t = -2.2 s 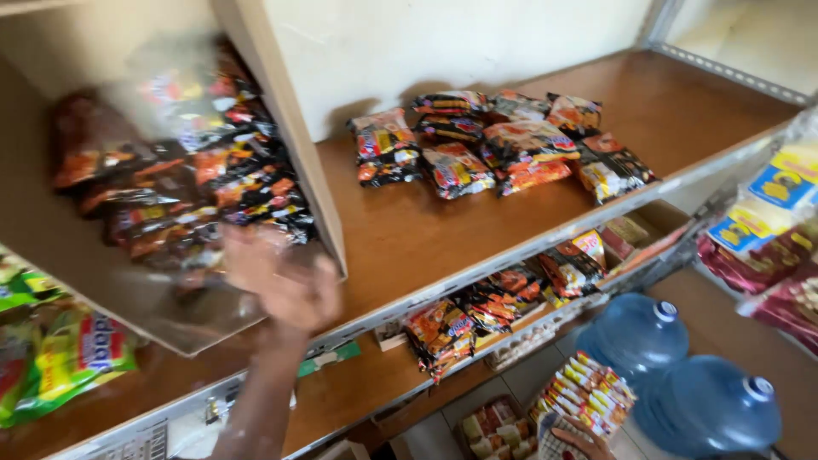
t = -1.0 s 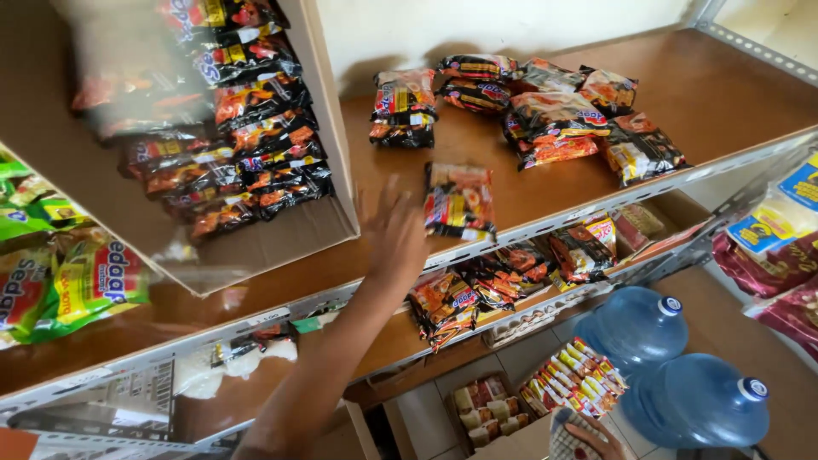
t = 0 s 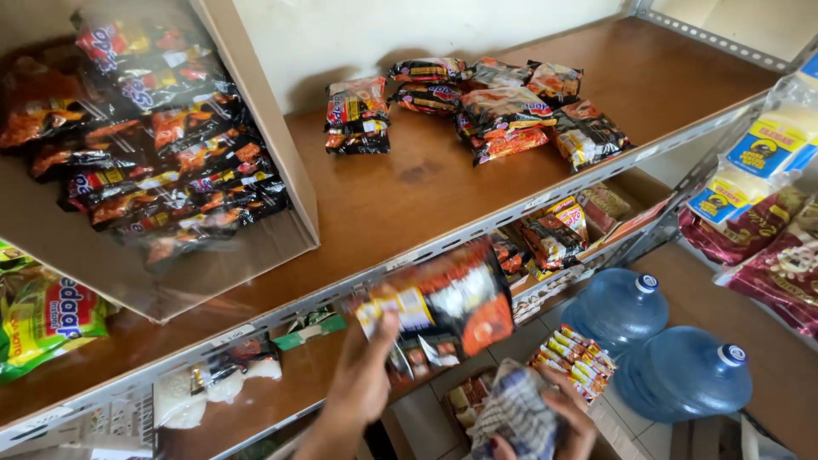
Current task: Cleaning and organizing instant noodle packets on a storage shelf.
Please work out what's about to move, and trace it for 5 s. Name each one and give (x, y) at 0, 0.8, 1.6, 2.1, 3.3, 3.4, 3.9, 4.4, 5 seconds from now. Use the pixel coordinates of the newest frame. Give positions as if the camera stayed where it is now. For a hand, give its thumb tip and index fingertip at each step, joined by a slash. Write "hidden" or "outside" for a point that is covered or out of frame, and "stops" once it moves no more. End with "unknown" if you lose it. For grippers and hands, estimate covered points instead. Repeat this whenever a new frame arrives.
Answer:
black and orange noodle packet: (435, 310) (382, 350) (444, 343) (421, 370) (313, 399) (292, 398) (233, 372) (269, 406) (197, 430)
blue and white checked cloth: (514, 411) (451, 364) (460, 410) (513, 363) (425, 359) (410, 360) (325, 367) (270, 448) outside
left hand: (387, 311)/(400, 292) (356, 362)/(379, 338) (412, 407)/(425, 357) (377, 397)/(410, 352) (251, 399)/(251, 405) (240, 402)/(231, 413) (254, 385)/(287, 376) (274, 405)/(322, 398) (206, 431)/(265, 415)
right hand: (489, 431)/(543, 396) (435, 383)/(433, 345) (447, 419)/(453, 385) (492, 388)/(488, 348) (408, 349)/(409, 346) (396, 354)/(397, 351) (319, 384)/(317, 373) outside outside/(232, 443)

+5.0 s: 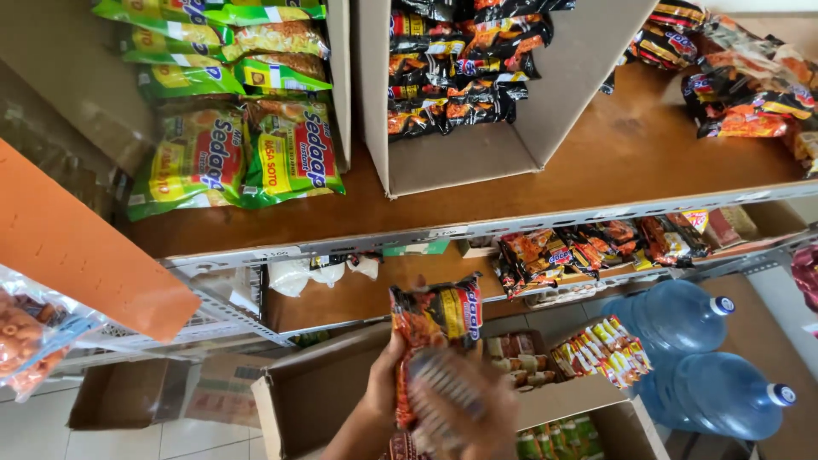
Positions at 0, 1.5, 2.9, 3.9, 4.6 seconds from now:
black and orange noodle packet: (435, 335) (462, 338) (446, 343) (437, 354) (440, 353)
blue and white checked cloth: (447, 394) (453, 395) (477, 399) (514, 360) (506, 410)
left hand: (394, 329)/(439, 330) (425, 360)/(451, 302) (455, 369)/(435, 300) (402, 357)/(437, 329) (404, 364)/(437, 331)
right hand: (441, 391)/(453, 355) (441, 408)/(446, 373) (453, 403)/(463, 368) (485, 380)/(491, 349) (483, 414)/(490, 385)

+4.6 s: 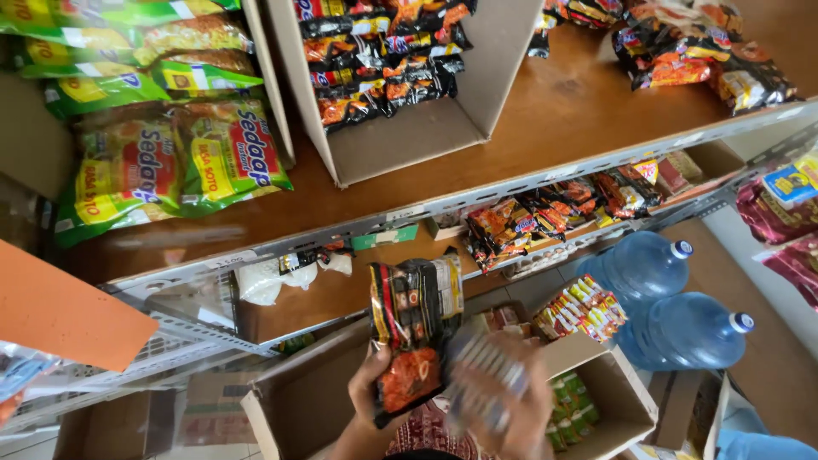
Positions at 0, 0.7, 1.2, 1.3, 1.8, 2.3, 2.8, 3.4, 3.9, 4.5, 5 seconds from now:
black and orange noodle packet: (414, 332) (394, 324) (463, 320) (456, 337) (455, 328) (465, 326) (435, 323) (403, 301) (472, 282) (457, 111) outside
blue and white checked cloth: (483, 377) (443, 375) (494, 413) (491, 418) (488, 397) (465, 389) (426, 399) (471, 368) (488, 326) (487, 231) (422, 118)
left hand: (378, 347)/(410, 312) (389, 347)/(373, 284) (394, 335)/(369, 278) (397, 348)/(409, 298) (430, 351)/(411, 294) (419, 352)/(413, 320) (389, 339)/(410, 305) (380, 321)/(358, 288) (483, 337)/(435, 239) (459, 152)/(393, 81) (431, 25)/outside
right hand: (462, 384)/(464, 355) (431, 395)/(438, 350) (507, 389)/(502, 348) (507, 389)/(494, 344) (490, 396)/(488, 377) (466, 400)/(458, 370) (417, 418)/(411, 390) (465, 382)/(468, 356) (466, 317)/(503, 275) (493, 181)/(483, 170) (407, 52)/(394, 43)

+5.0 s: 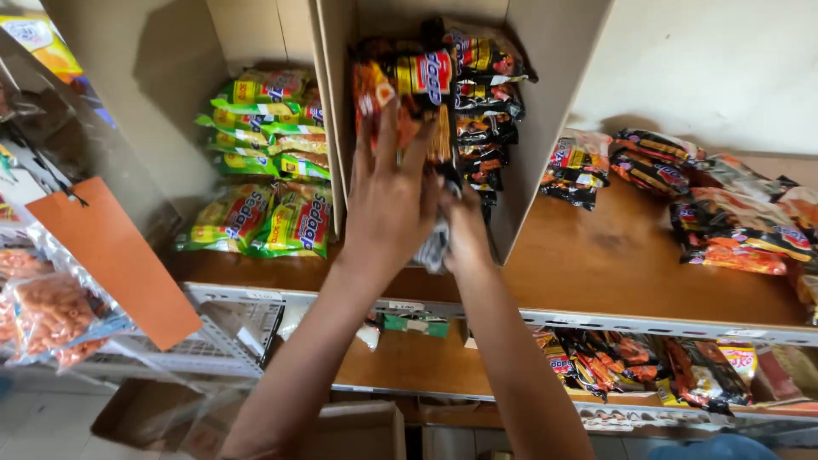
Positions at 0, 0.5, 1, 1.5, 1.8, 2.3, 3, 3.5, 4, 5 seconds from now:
black and orange noodle packet: (404, 105) (411, 61) (396, 66) (392, 47) (394, 35) (404, 41) stops
black and orange noodle packet: (579, 156) (579, 156) (579, 156) (579, 156) (579, 156) (579, 156) (579, 156) (579, 156) (584, 157) (549, 391)
blue and white checked cloth: (437, 233) (439, 188) (439, 205) (428, 272) (442, 284) (446, 288) (497, 321) (649, 292) (634, 289) (659, 394)
left hand: (427, 175)/(419, 111) (412, 114)/(442, 41) (416, 98)/(420, 75) (410, 61)/(420, 22) (404, 56)/(415, 19) (392, 83)/(414, 14) (508, 115)/(508, 54) (615, 220)/(627, 184) (608, 191)/(597, 145) (474, 359)/(489, 377)
right hand: (433, 185)/(430, 176) (439, 134)/(435, 122) (427, 176)/(445, 121) (421, 260)/(417, 216) (432, 269)/(424, 241) (441, 270)/(431, 246) (508, 313)/(502, 285) (612, 279)/(670, 259) (607, 283)/(659, 261) (651, 411)/(653, 370)

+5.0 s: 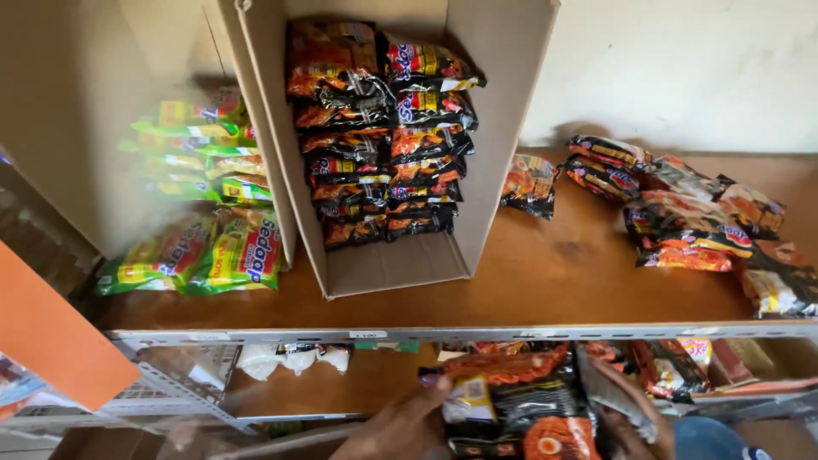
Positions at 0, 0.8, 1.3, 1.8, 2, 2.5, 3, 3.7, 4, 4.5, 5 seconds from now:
black and orange noodle packet: (514, 406) (393, 427) (376, 422) (368, 416) (360, 414) (346, 382) (317, 366) (345, 403) (381, 423) (347, 445) (341, 399)
blue and white checked cloth: (616, 394) (500, 454) (471, 453) (480, 436) (466, 433) (310, 440) outside outside (447, 429) (385, 415) outside
left hand: (437, 386)/(454, 399) (315, 397)/(321, 369) (313, 385)/(315, 383) (284, 397)/(346, 386) (292, 390)/(345, 383) (292, 411)/(333, 379) (251, 405)/(304, 384) (282, 421)/(329, 386) (339, 441)/(364, 429) (327, 424)/(370, 422) (296, 419)/(346, 433)
right hand: (610, 412)/(609, 371) (481, 431)/(486, 400) (463, 425)/(473, 397) (474, 415)/(484, 385) (458, 412)/(469, 381) (324, 456)/(322, 427) outside outside/(425, 442) (430, 453)/(442, 417) (383, 428)/(386, 388) outside

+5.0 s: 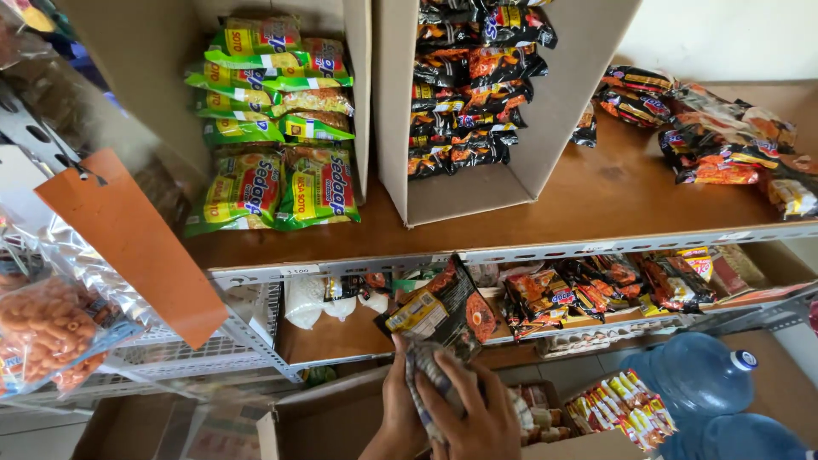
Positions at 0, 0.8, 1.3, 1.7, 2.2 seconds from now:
black and orange noodle packet: (438, 317) (458, 346) (448, 356) (502, 327) (475, 339)
blue and white checked cloth: (437, 383) (542, 327) (542, 357) (540, 342) (489, 398)
left hand: (393, 340)/(442, 348) (400, 331)/(437, 323) (392, 330)/(426, 330) (412, 321)/(432, 322) (446, 329)/(483, 338)
right hand: (441, 412)/(427, 371) (539, 333)/(547, 300) (518, 351)/(516, 338) (527, 348)/(532, 329) (490, 420)/(485, 390)

